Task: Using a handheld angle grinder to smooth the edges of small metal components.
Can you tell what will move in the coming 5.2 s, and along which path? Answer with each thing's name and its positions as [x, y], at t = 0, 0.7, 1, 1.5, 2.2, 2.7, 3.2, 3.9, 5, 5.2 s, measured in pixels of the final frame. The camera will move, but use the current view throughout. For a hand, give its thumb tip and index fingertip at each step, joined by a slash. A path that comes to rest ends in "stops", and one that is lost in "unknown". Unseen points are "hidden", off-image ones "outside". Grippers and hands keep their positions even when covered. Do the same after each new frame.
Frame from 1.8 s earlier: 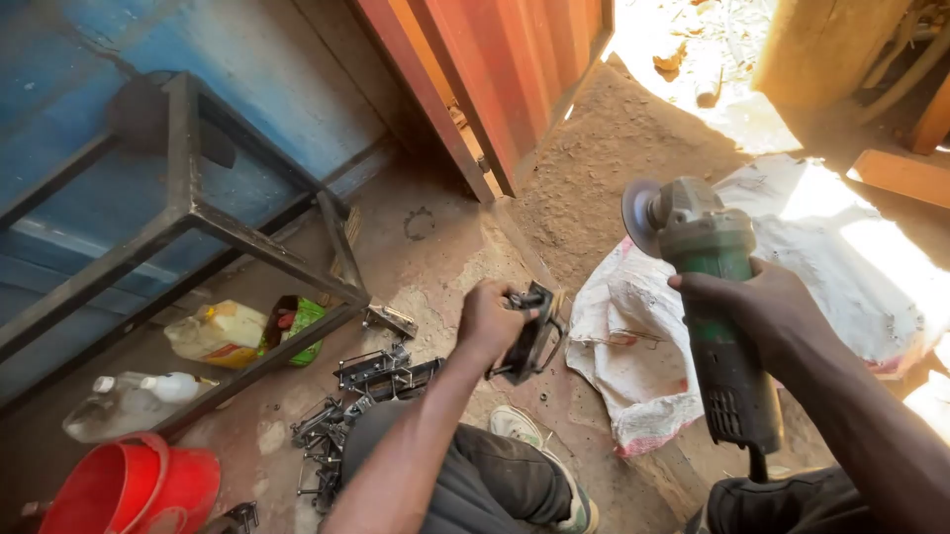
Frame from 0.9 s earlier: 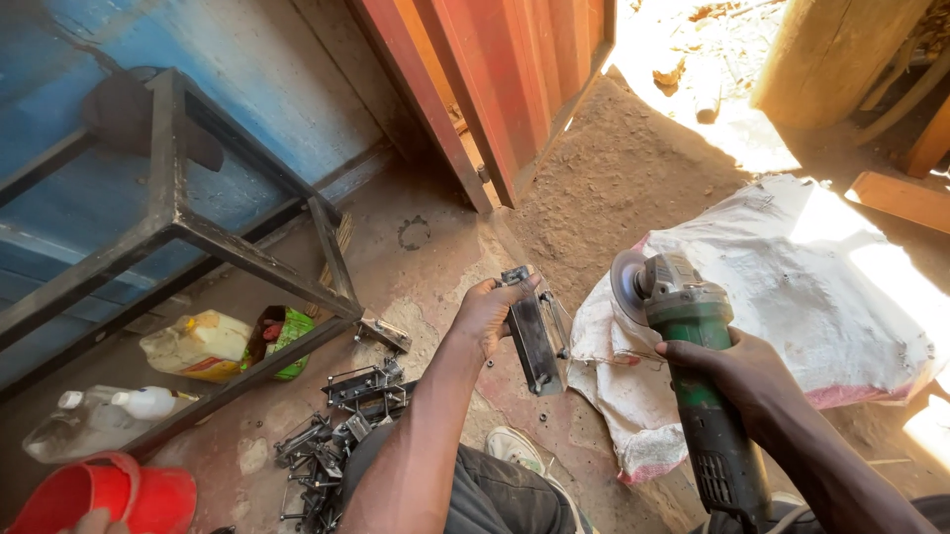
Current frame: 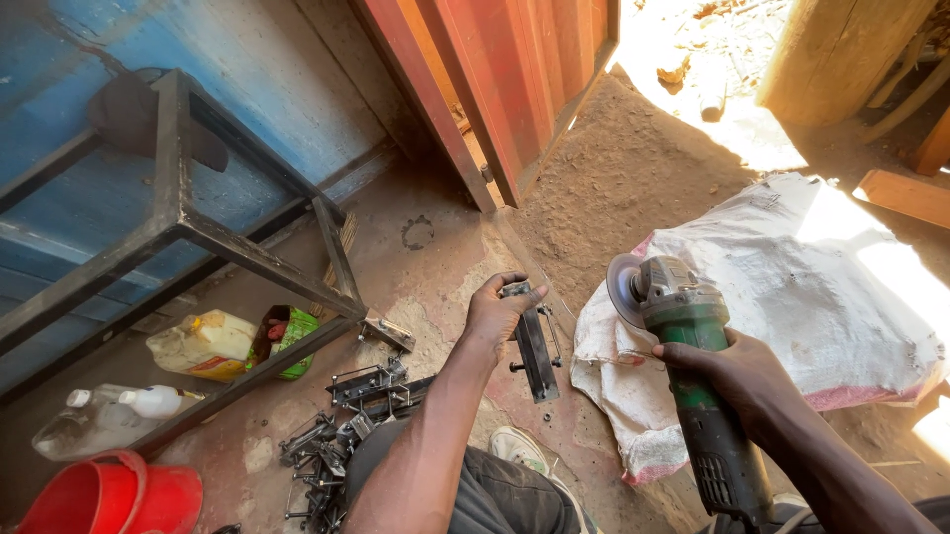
green angle grinder: [699, 372] [696, 377] [694, 379] [692, 381] [658, 403] stops
metal sliding door latch: [533, 343] [528, 309] [539, 317] [548, 315] [534, 312] [531, 311] [535, 317] stops
left hand: [546, 290]/[529, 280] [536, 301]/[533, 279] [528, 291]/[522, 280] [526, 287]/[520, 277] [515, 268]/[511, 261] [526, 265]/[518, 250] [533, 268]/[528, 252] [531, 269]/[527, 251] [521, 266]/[518, 251] [525, 269]/[524, 256]
right hand: [657, 350]/[679, 362] [653, 354]/[673, 368] [638, 356]/[666, 364] [639, 359]/[669, 363] [614, 389]/[635, 387] [607, 397]/[627, 385] [610, 388]/[629, 374] [612, 389]/[625, 369] [605, 395]/[617, 371] [609, 387]/[623, 369]

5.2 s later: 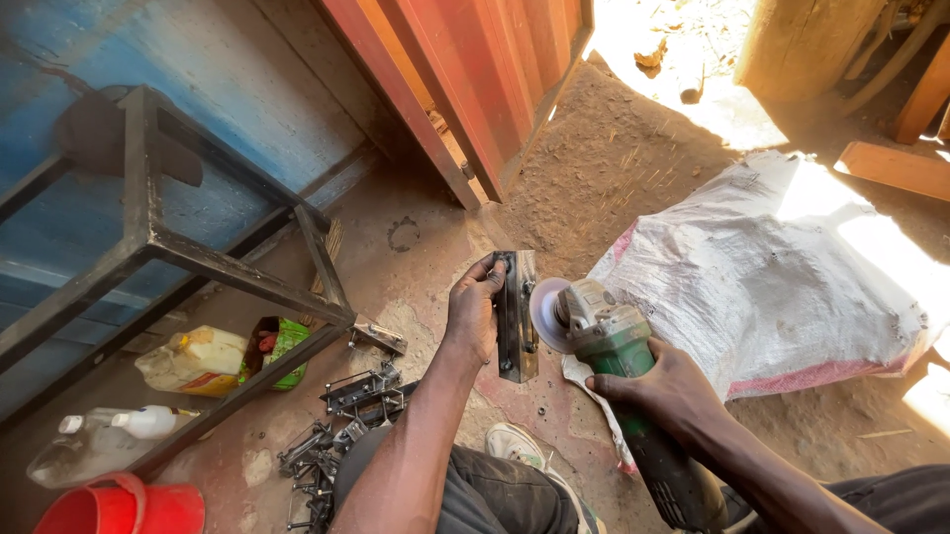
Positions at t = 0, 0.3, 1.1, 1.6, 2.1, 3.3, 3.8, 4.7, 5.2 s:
metal sliding door latch: [515, 316] [514, 315] [514, 318] [509, 310] [504, 301] [501, 293] [499, 291] [516, 302] [516, 312]
left hand: [504, 266]/[502, 253] [503, 265]/[503, 252] [509, 269]/[507, 257] [492, 263]/[492, 255] [480, 257]/[481, 247] [472, 255]/[467, 249] [475, 255]/[467, 245] [506, 259]/[502, 251] [504, 279]/[497, 269]
right hand: [590, 381]/[604, 361] [590, 387]/[601, 368] [590, 381]/[604, 360] [580, 394]/[588, 374] [586, 397]/[591, 368] [589, 399]/[594, 369] [588, 400]/[599, 383] [588, 380]/[614, 365] [602, 381]/[616, 365]

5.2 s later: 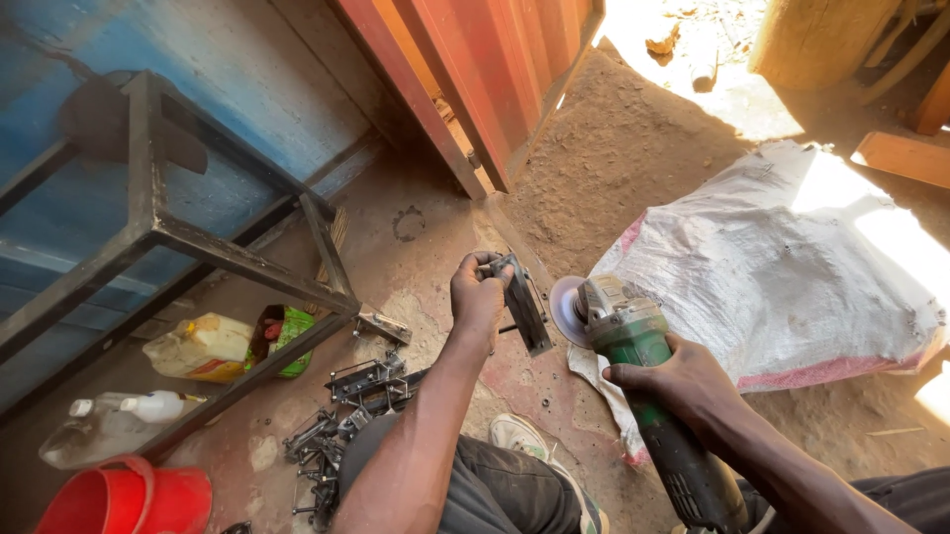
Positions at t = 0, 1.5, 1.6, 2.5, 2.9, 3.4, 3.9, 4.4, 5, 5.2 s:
metal sliding door latch: [521, 304] [506, 315] [510, 310] [539, 298] stops
left hand: [509, 270]/[502, 260] [475, 293]/[481, 283] [477, 291]/[479, 279] [526, 285]/[509, 280] [522, 283]/[505, 274] [532, 287]/[518, 279] [536, 290]/[520, 281] [533, 290]/[520, 284] [530, 288]/[520, 283] [521, 280]/[506, 276]
right hand: [608, 375]/[622, 359] [614, 370]/[637, 369] [612, 373]/[631, 368] [609, 370]/[630, 355] [605, 360]/[646, 349] [597, 359]/[634, 348] [596, 359]/[636, 347] [593, 361]/[633, 353] [595, 363]/[632, 355] [603, 364]/[638, 361]

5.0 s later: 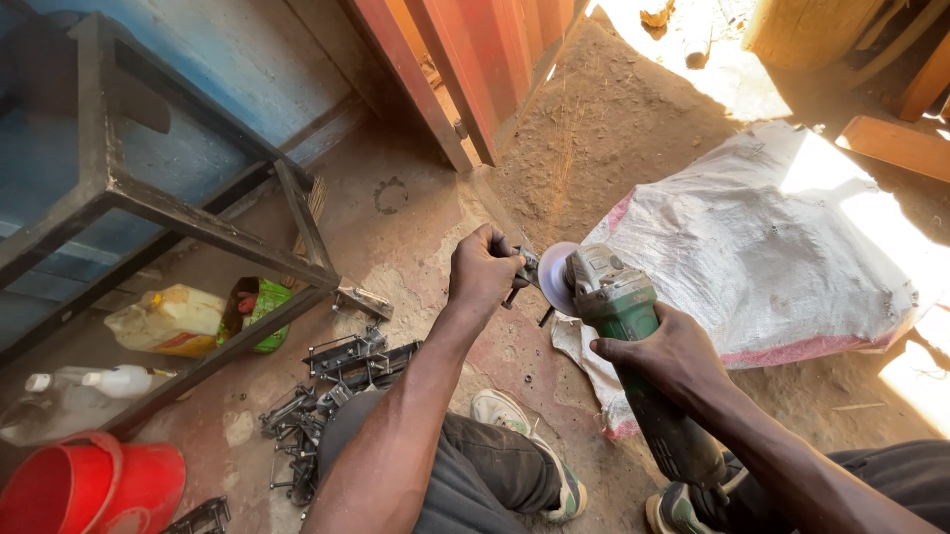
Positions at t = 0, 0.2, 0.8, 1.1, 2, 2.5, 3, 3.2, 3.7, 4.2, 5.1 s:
green angle grinder: [640, 353] [646, 350] [658, 349] [662, 347] [659, 345] [663, 347] [665, 339] [662, 338] [664, 341] [665, 342] [667, 334]
metal sliding door latch: [528, 268] [530, 266] [529, 255] [530, 254] [529, 252] [525, 242] [527, 240] [529, 243] [533, 242] [534, 248] [524, 254]
left hand: [520, 261]/[510, 256] [511, 253]/[496, 248] [495, 239]/[471, 238] [488, 236]/[463, 236] [487, 237]/[460, 235] [483, 231]/[451, 230] [480, 228]/[450, 229] [482, 228]/[452, 230] [489, 232]/[457, 229] [492, 234]/[459, 230] [479, 217]/[452, 219]
right hand: [585, 337]/[622, 330] [594, 339]/[628, 336] [603, 337]/[640, 337] [603, 335]/[643, 337] [607, 332]/[644, 332] [604, 333]/[643, 335] [607, 324]/[645, 329] [611, 327]/[646, 330] [612, 327]/[646, 330] [608, 328]/[643, 332] [622, 322]/[651, 320]

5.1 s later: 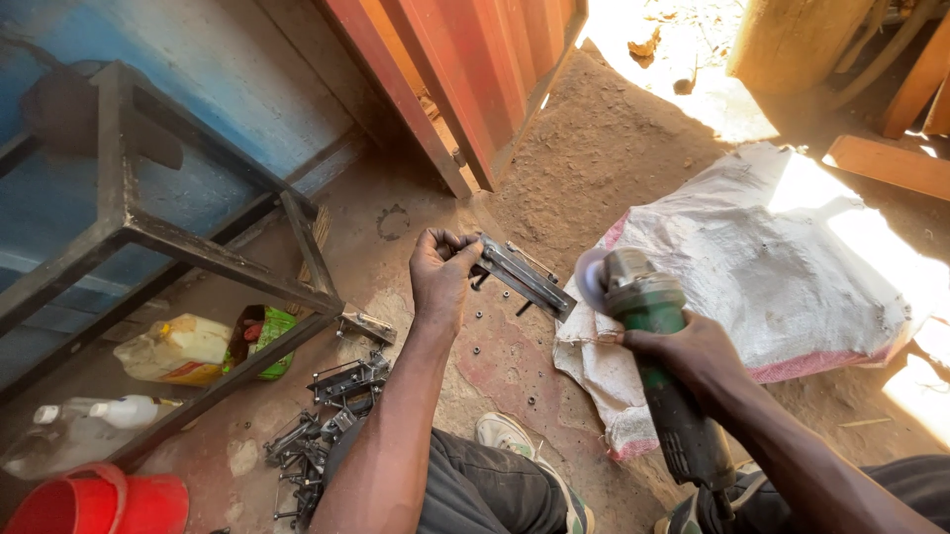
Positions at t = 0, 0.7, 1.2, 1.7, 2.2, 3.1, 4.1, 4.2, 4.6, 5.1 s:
metal sliding door latch: [522, 277] [473, 324] [422, 370] [417, 388] [434, 362] [518, 359] [519, 351] [521, 352] [524, 360] [527, 362]
left hand: [479, 243]/[453, 245] [483, 244]/[467, 252] [483, 322]/[471, 321] [475, 369]/[452, 388] [430, 390]/[443, 362] [521, 372]/[518, 350] [528, 371]/[530, 353] [528, 373]/[533, 353] [527, 373]/[537, 358] [536, 370]/[540, 359]
right hand: [619, 342]/[648, 340] [628, 330]/[662, 331] [634, 328]/[660, 344] [632, 331]/[659, 345] [624, 337]/[648, 343] [603, 355]/[637, 348] [599, 359]/[648, 334] stops

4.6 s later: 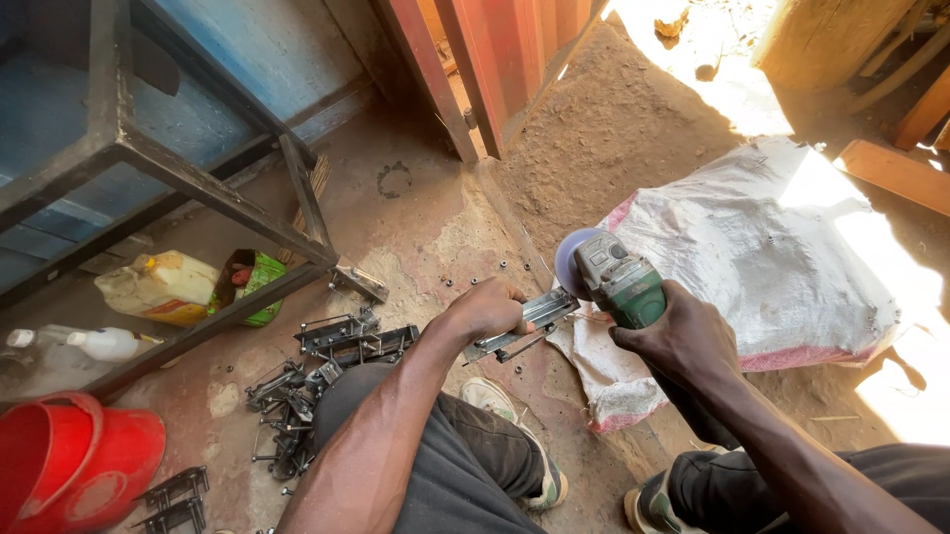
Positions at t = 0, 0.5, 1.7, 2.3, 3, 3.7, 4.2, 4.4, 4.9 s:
metal sliding door latch: [522, 325] [524, 328] [521, 312] stops
left hand: [524, 338]/[534, 325] [533, 336]/[537, 327] [534, 321]/[533, 308] [530, 328]/[532, 308] stops

